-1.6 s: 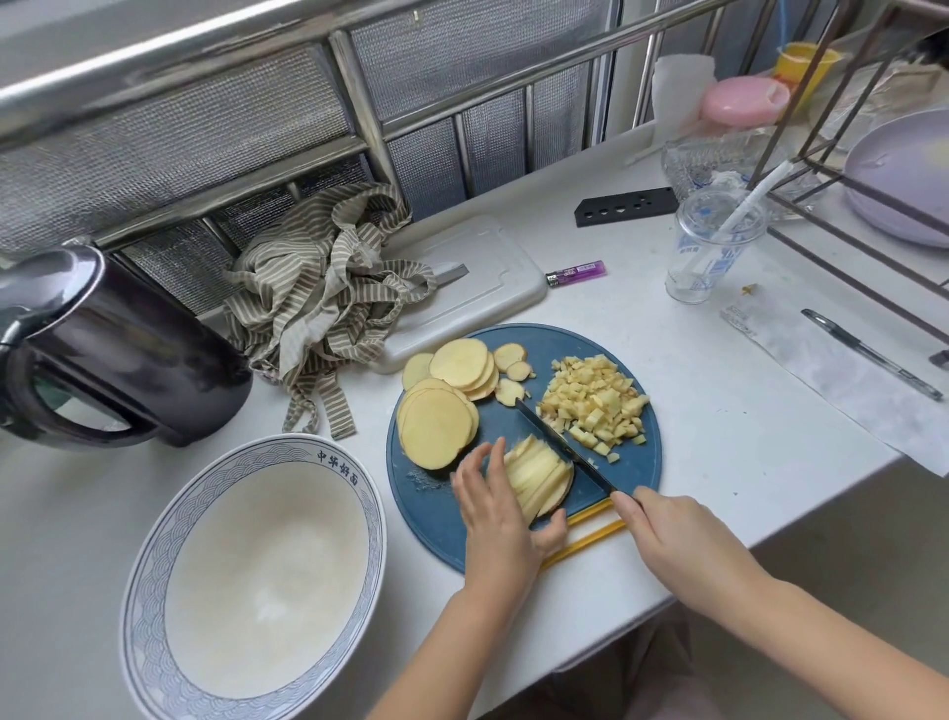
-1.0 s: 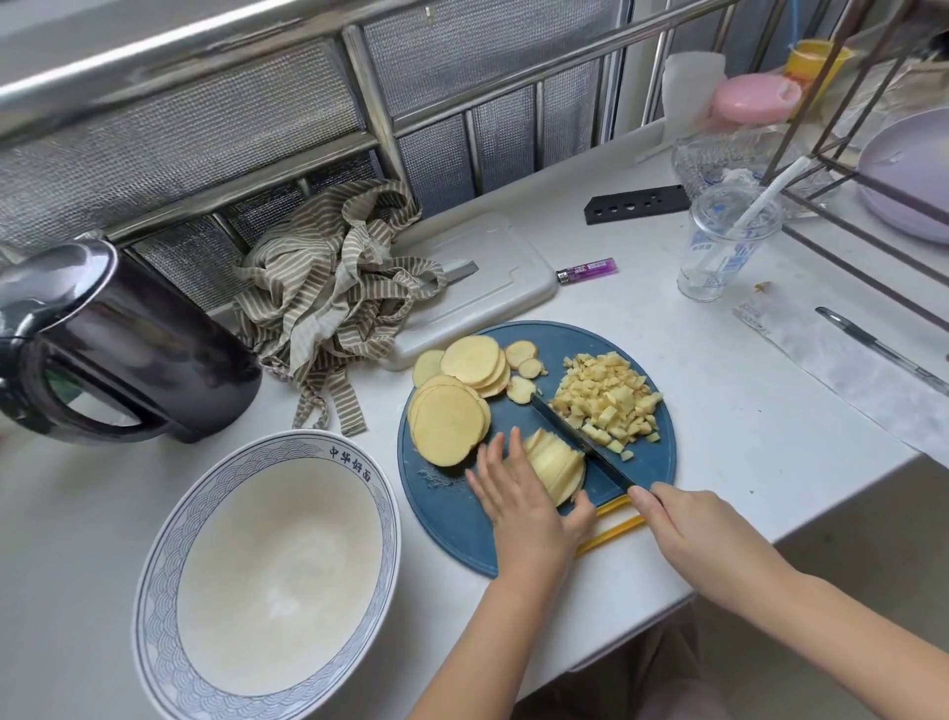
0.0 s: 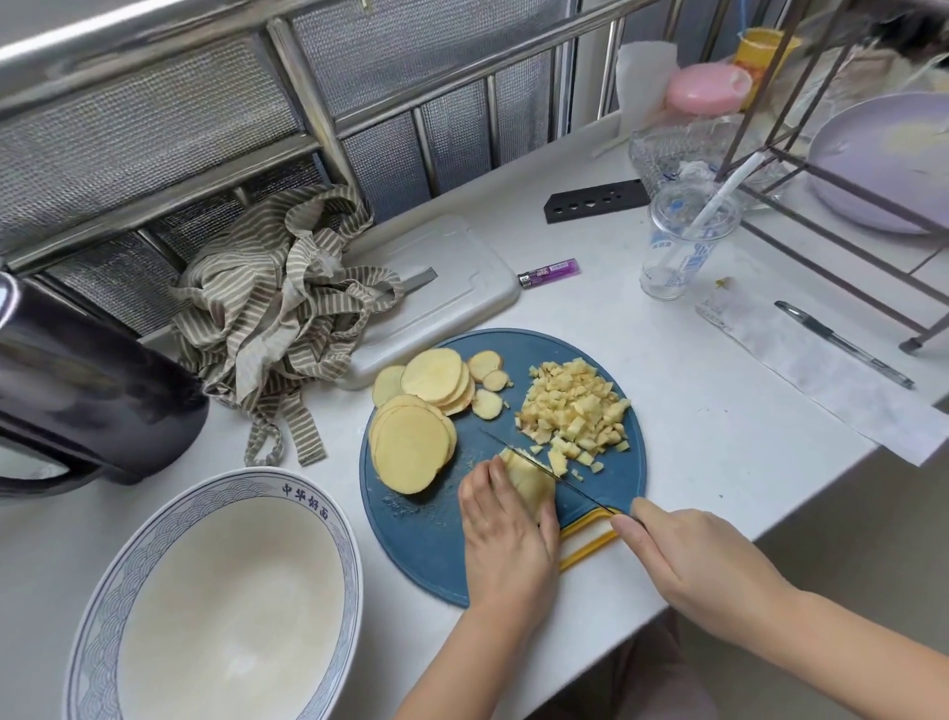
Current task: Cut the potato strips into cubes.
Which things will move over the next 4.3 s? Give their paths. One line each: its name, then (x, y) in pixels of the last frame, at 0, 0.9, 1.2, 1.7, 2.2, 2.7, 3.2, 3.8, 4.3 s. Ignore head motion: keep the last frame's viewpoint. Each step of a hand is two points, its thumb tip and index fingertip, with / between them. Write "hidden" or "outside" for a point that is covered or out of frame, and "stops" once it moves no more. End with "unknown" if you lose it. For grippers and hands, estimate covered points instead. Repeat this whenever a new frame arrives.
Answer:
right hand: (622, 523)/(651, 546) (637, 528)/(636, 533) (592, 519)/(622, 528) (603, 483)/(640, 528) (612, 527)/(649, 547) (608, 511)/(645, 542) (602, 495)/(637, 536) (597, 495)/(625, 519) (591, 509)/(622, 523)

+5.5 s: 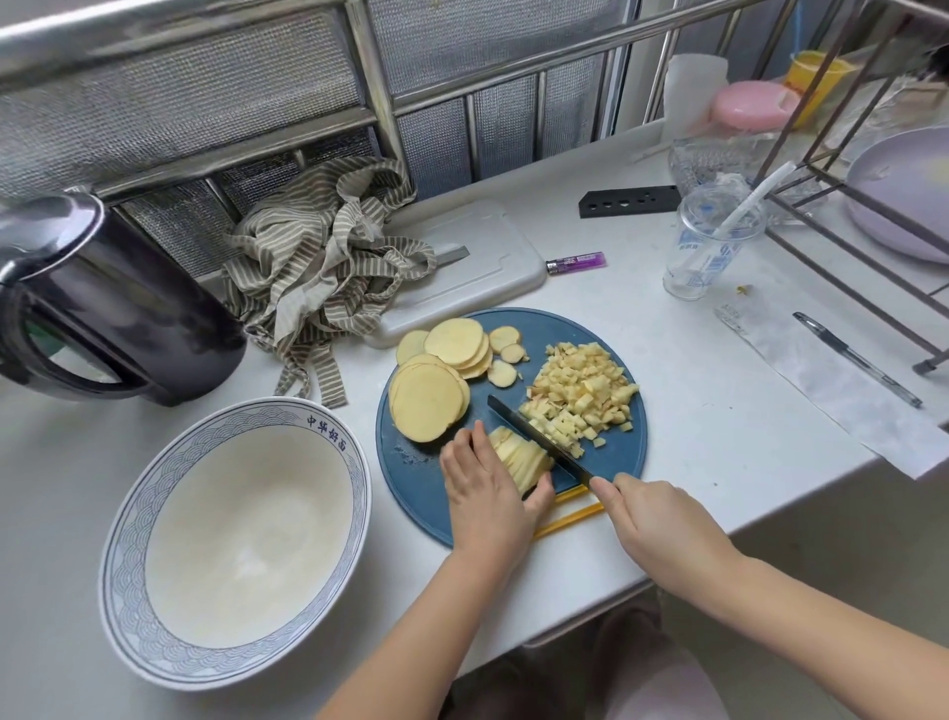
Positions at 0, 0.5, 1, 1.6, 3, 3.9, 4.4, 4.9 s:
right hand: (592, 476)/(623, 517) (599, 472)/(628, 506) (599, 496)/(636, 519) (594, 491)/(607, 508) (586, 471)/(592, 511) (576, 474)/(594, 512) (595, 464)/(623, 510) (596, 486)/(624, 527)

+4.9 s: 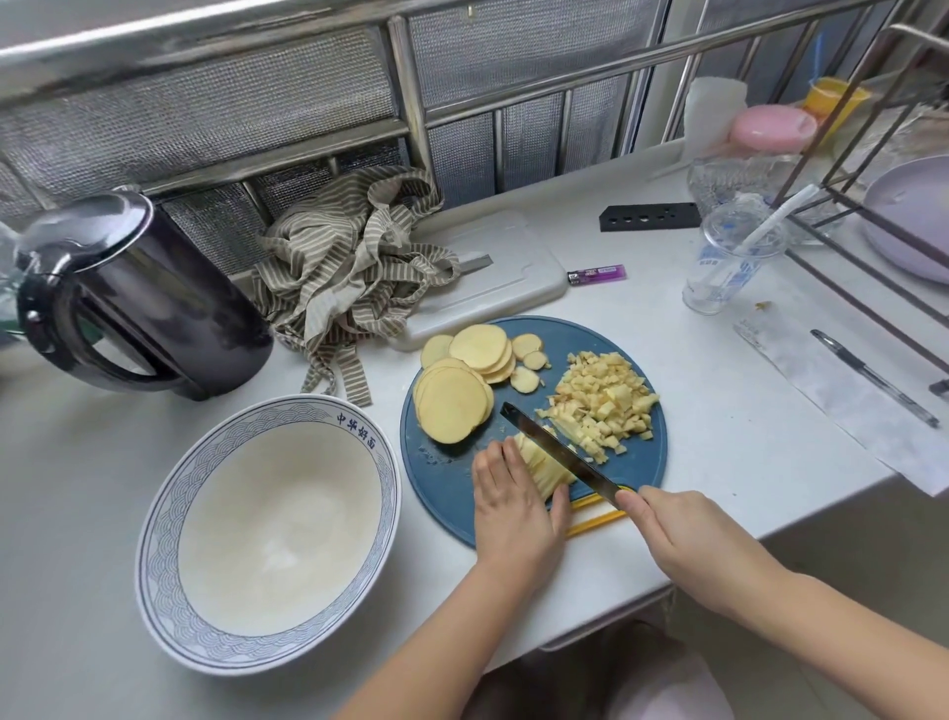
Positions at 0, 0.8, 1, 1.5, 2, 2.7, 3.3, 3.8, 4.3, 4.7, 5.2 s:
black-bladed kitchen knife: (568, 459) (568, 459) (569, 460) (567, 461) (553, 460) (574, 447) (582, 442) stops
left hand: (560, 479)/(505, 449) (559, 483)/(506, 458) (560, 485)/(505, 458) (558, 485)/(505, 455) (559, 487)/(506, 454) (569, 487)/(507, 464) (533, 429)/(516, 414) (503, 398)/(506, 413) (516, 421)/(517, 413) (535, 432)/(520, 418) (533, 432)/(523, 417)
right hand: (623, 490)/(649, 532) (624, 492)/(649, 535) (620, 491)/(651, 535) (617, 483)/(618, 527) (594, 488)/(605, 519) (621, 470)/(635, 517) (627, 467)/(646, 522) stops

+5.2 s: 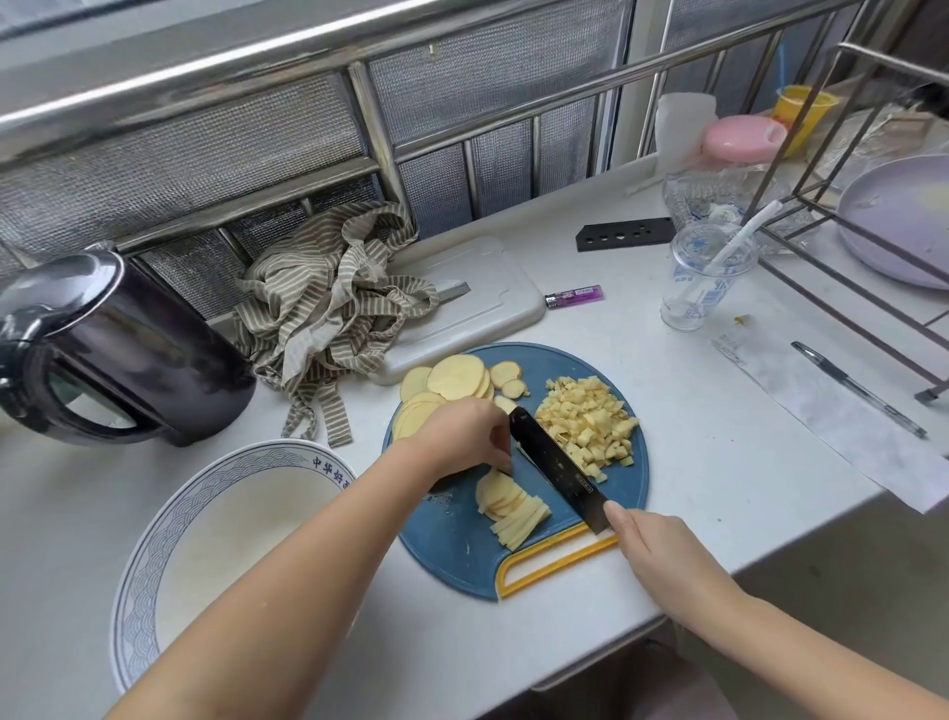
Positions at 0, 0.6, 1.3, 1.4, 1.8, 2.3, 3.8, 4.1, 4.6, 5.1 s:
black-bladed kitchen knife: (564, 474) (565, 474) (563, 472) (562, 473) (563, 474) (562, 475) (530, 502) (532, 498) (527, 497) (526, 491)
left hand: (511, 464)/(501, 449) (516, 444)/(507, 434) (497, 447)/(483, 449) (495, 442)/(485, 439) (474, 457)/(466, 471) (505, 474)/(482, 448) (529, 517)/(479, 481) (530, 518)/(482, 489) (529, 517)/(481, 481) (524, 501)/(483, 487)
right hand: (609, 500)/(629, 555) (610, 499)/(629, 554) (610, 497)/(629, 554) (610, 497)/(629, 554) (609, 498)/(631, 554) (606, 499)/(628, 556) (595, 556)/(601, 556) (578, 526)/(592, 547) (569, 523)/(586, 549) (567, 518)/(587, 541)

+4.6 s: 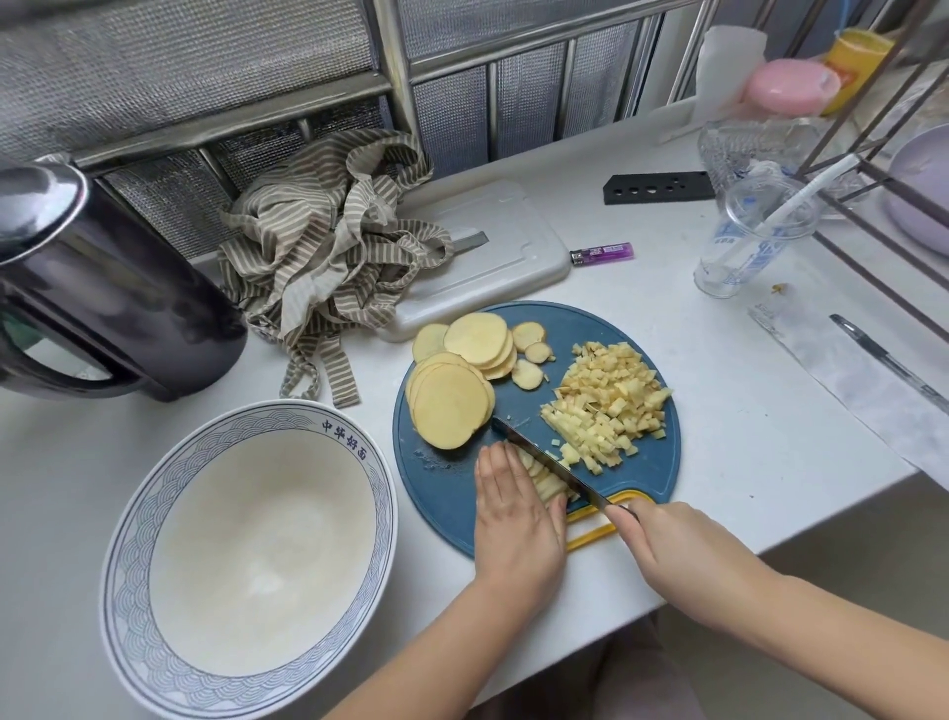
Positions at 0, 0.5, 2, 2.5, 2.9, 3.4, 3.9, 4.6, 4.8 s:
black-bladed kitchen knife: (556, 469) (555, 463) (561, 453) (556, 457) (584, 454) (567, 446) (577, 446) (556, 445) (558, 448)
bunch of potato strips: (541, 478) (542, 474) (534, 472) (542, 468) (543, 470) (547, 476) (559, 489) (552, 478) (546, 476)
left hand: (556, 489)/(503, 450) (553, 473)/(503, 456) (546, 494)/(495, 423) (557, 495)/(546, 483) (563, 495)/(549, 489) (575, 490)/(551, 462) (555, 462)/(556, 435) (579, 489)/(547, 462) (567, 507)/(525, 459)
right hand: (606, 499)/(617, 524) (604, 494)/(617, 516) (607, 489)/(629, 528) (597, 493)/(621, 519) (632, 480)/(656, 538) (611, 482)/(630, 524) (619, 478)/(642, 531) (599, 484)/(621, 517) (606, 478)/(619, 515)

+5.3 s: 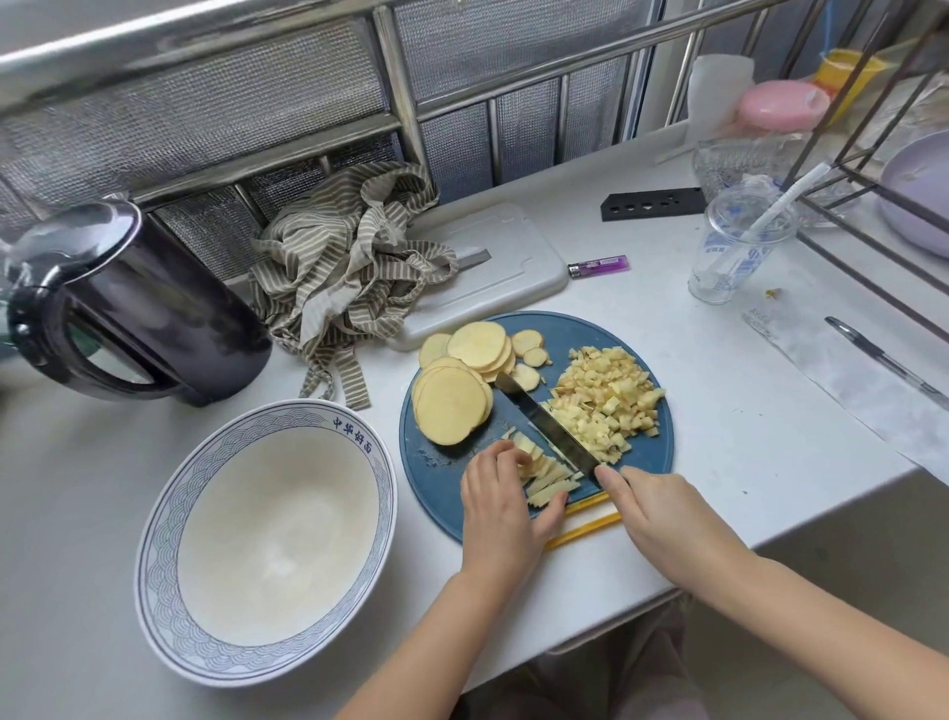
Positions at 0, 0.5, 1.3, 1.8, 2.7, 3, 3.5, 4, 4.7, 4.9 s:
black-bladed kitchen knife: (553, 430) (551, 461) (552, 464) (579, 429) (590, 440) (580, 464) (563, 465) (559, 466) (566, 456) (569, 457)
left hand: (563, 489)/(527, 459) (558, 491)/(522, 455) (557, 491)/(520, 450) (538, 433)/(529, 430) (526, 430)/(520, 431) (561, 486)/(510, 431) (556, 488)/(515, 442) (554, 490)/(515, 448) (556, 488)/(513, 448) (559, 488)/(520, 443)
right hand: (599, 467)/(623, 512) (601, 497)/(614, 521) (620, 508)/(611, 522) (634, 466)/(661, 517) (646, 483)/(673, 532) (637, 507)/(656, 550) (614, 504)/(631, 540) (607, 494)/(621, 537) (612, 480)/(618, 528) (617, 482)/(625, 533)

